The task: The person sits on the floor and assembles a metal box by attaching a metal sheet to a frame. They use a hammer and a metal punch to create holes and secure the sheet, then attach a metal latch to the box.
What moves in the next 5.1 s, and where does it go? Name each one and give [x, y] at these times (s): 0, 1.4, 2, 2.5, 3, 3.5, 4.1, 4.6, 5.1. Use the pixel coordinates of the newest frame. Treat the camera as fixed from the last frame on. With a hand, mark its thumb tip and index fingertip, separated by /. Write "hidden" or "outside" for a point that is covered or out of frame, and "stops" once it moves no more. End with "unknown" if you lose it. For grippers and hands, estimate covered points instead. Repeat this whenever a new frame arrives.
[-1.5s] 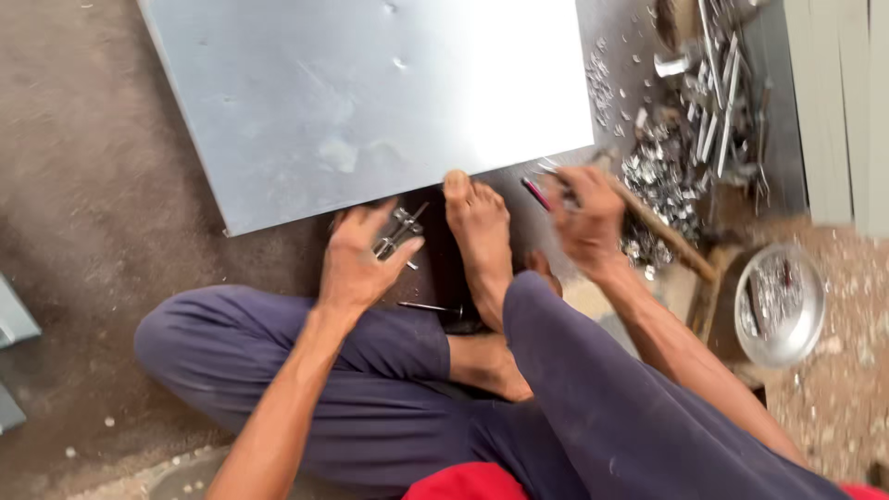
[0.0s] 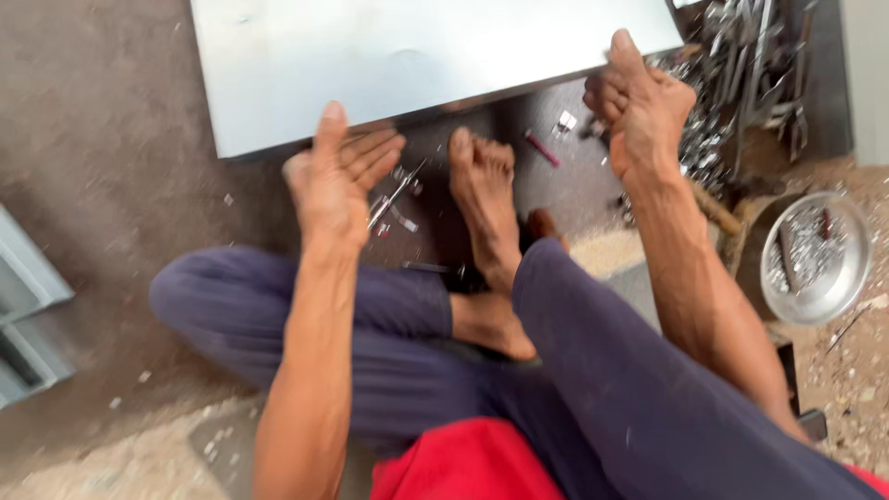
galvanized sheet-metal box panel: [431, 49] [412, 52] stops
wooden-handled ball-peen hammer: [702, 201] [676, 193] [531, 174] [591, 167] [608, 187] [596, 158] [584, 121] [640, 145] [620, 160]
steel punch: [433, 268] [422, 116] [439, 124] [411, 78] [465, 108] [432, 45] [498, 72] [493, 84] [487, 72]
left hand: [338, 122]/[369, 131] [438, 108]/[437, 100] [442, 114]/[441, 108] [441, 88]/[446, 81] [477, 110]/[472, 96] [463, 63]/[467, 52] [499, 73]/[497, 53] [499, 88]/[503, 74] [502, 95]/[506, 82]
right hand: [615, 52]/[610, 78] [691, 229]/[694, 242] [583, 239]/[578, 199] [604, 233]/[605, 198] [621, 229]/[621, 200] [604, 228]/[605, 199] [607, 209]/[603, 208] [636, 216]/[639, 197] [632, 238]/[632, 235]

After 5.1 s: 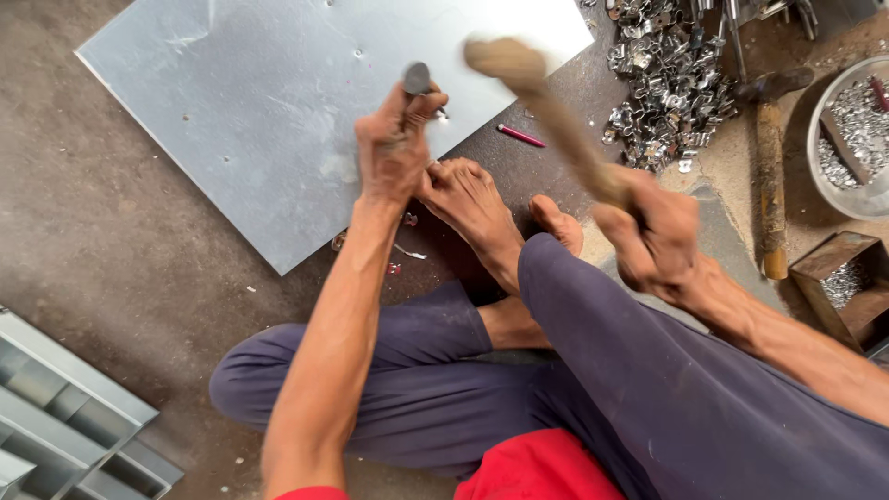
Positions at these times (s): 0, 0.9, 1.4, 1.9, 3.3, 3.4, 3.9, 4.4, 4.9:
wooden-handled ball-peen hammer: [567, 136] [482, 85] [440, 96] [432, 82] [622, 189] [624, 186] [622, 176] stops
steel punch: [415, 92] [241, 166] [284, 72] [322, 74] [396, 223] [401, 231] [420, 264] [436, 291] [436, 291]
small metal latch catch: hidden hidden hidden hidden hidden hidden hidden [376, 261] [308, 319]
left hand: [440, 107]/[438, 93] [253, 162]/[255, 144] [315, 73]/[309, 58] [341, 78]/[336, 66] [397, 234]/[398, 227] [421, 257]/[399, 246] [393, 248]/[329, 216] [387, 271]/[375, 249] [314, 317]/[298, 291]
right hand: [613, 204]/[613, 201] [529, 135]/[534, 127] [490, 148]/[494, 129] [500, 146]/[500, 133] [659, 223]/[659, 198] [667, 215]/[672, 185] [611, 22]/[609, 22] outside unknown

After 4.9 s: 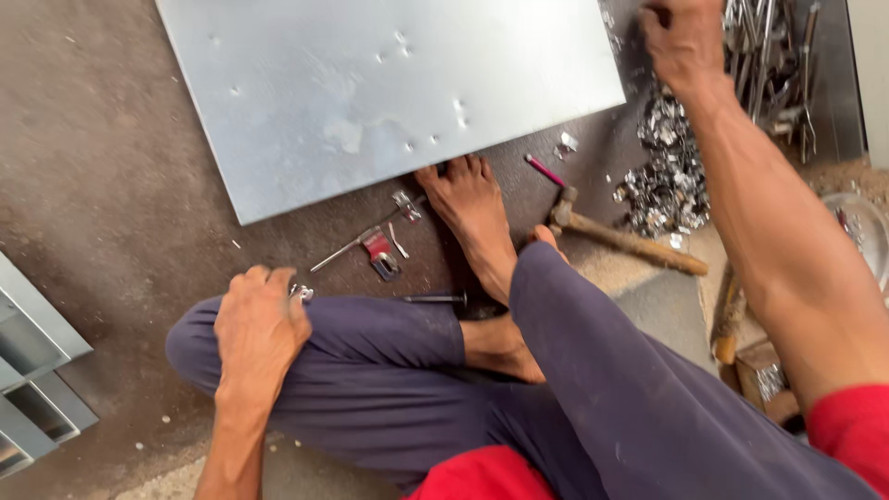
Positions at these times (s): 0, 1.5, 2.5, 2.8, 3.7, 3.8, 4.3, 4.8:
galvanized sheet-metal box panel: [393, 69] [393, 69] [391, 86] [377, 68] [329, 21] outside outside [309, 79]
small metal latch catch: [300, 293] [449, 187] [407, 157] [415, 147] hidden hidden hidden hidden
left hand: [306, 293]/[298, 263] [438, 203]/[439, 180] [391, 157]/[386, 151] [277, 193]/[299, 174] [385, 103]/[397, 107] [353, 91]/[362, 78] [321, 55]/[315, 74] [385, 168]/[389, 169]

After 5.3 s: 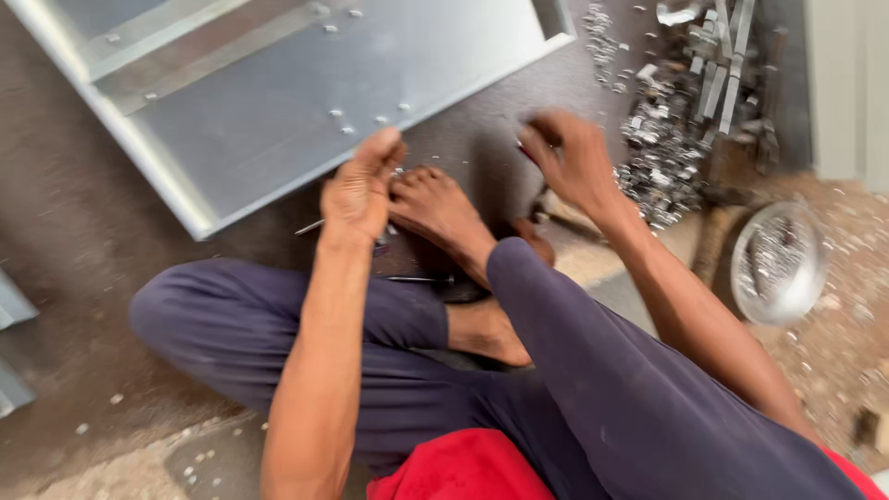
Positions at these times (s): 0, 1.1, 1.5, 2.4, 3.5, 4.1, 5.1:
galvanized sheet-metal box panel: [299, 69] [328, 47] [335, 54] [392, 2] [369, 9] outside outside
wooden-handled ball-peen hammer: [576, 219] outside [476, 138] [503, 116] [524, 178] [514, 192] [514, 192]
small metal latch bracket: hidden hidden hidden [392, 169] hidden [505, 64] [508, 118]
left hand: [386, 139]/[381, 129] [385, 127]/[353, 97] [388, 120]/[364, 98] [399, 106]/[372, 81] [409, 101]/[395, 119] [501, 87]/[511, 68] [500, 130]/[503, 121]
right hand: [526, 141]/[529, 131] [561, 190]/[550, 192] [446, 197]/[443, 189] [536, 182]/[531, 191] [545, 225]/[560, 222] [624, 90]/[633, 88] [539, 118]/[537, 116]

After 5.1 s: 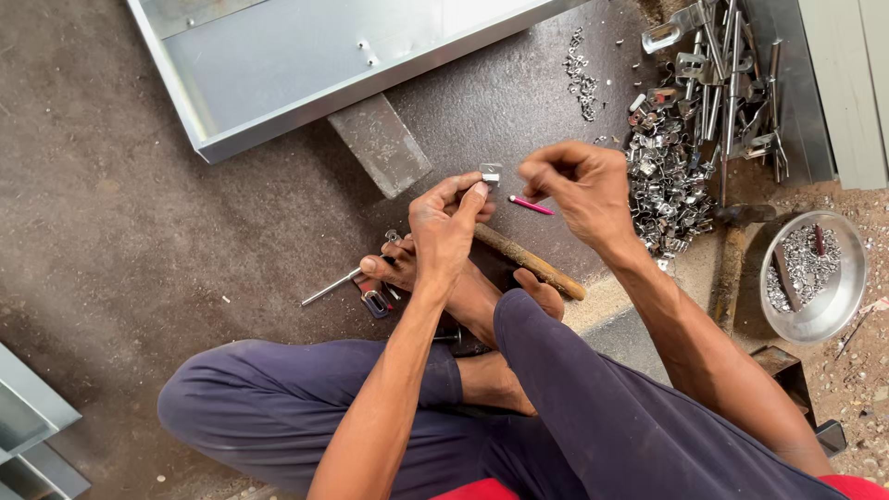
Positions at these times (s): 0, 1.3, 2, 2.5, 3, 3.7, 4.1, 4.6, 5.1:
galvanized sheet-metal box panel: [326, 42] hidden [220, 4] [392, 69] [402, 50] [392, 113] [403, 102] [410, 98] [409, 96]
wooden-handled ball-peen hammer: [517, 254] [517, 254] [517, 254] [517, 254] [517, 254] [499, 259] [530, 250] [487, 207] [516, 182]
small metal latch bracket: [489, 175] [452, 117] hidden hidden hidden hidden hidden hidden hidden
right hand: [520, 171]/[518, 168] [476, 106]/[466, 84] outside [442, 123]/[422, 138] [438, 121]/[439, 128] [514, 226]/[524, 207] [572, 268]/[581, 262] [535, 243]/[535, 246] [474, 250]/[486, 239]

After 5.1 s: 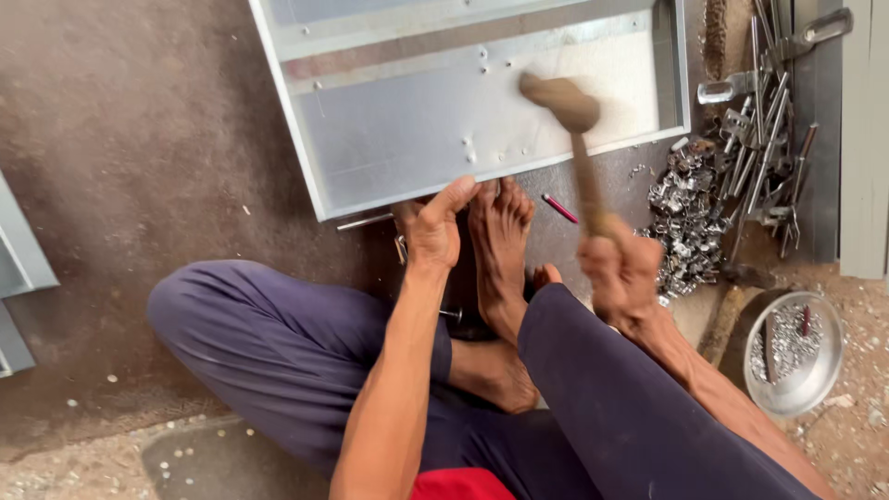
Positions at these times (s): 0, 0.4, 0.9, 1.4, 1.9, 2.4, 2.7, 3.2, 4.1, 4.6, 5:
galvanized sheet-metal box panel: [479, 83] [486, 103] [505, 58] [500, 16] [507, 40] [504, 64] [509, 73] [514, 69] outside [535, 91] [570, 65]
wooden-handled ball-peen hammer: [583, 167] [763, 321] [623, 202] [637, 213] [637, 213] [618, 199] [579, 193] [572, 171] [617, 192] stops
rectangular steel anvil block: hidden hidden hidden [469, 134] [462, 161] [462, 161] [462, 161] [462, 161] [462, 161] hidden hidden
small metal latch catch: hidden hidden hidden hidden hidden hidden hidden hidden outside [384, 3] hidden
small metal latch bracket: hidden hidden hidden hidden hidden hidden hidden hidden hidden [409, 49] outside
left hand: [467, 187]/[434, 154] [466, 184]/[435, 151] [444, 111]/[453, 108] [431, 63]/[434, 71] [384, 131]/[374, 126] [391, 117]/[360, 105] [392, 117]/[362, 102] [392, 115]/[358, 93] [429, 25]/outside [372, 186]/[388, 193] [425, 210]/[424, 200]
right hand: [511, 234]/[521, 230] [613, 248]/[600, 238] [626, 235]/[647, 221] [441, 157]/[451, 125] [486, 156]/[487, 124] [637, 244]/[650, 245] [593, 260]/[586, 252] [603, 234]/[599, 245] [566, 242]/[573, 221] [660, 212]/[627, 189] [681, 157]/[681, 173]

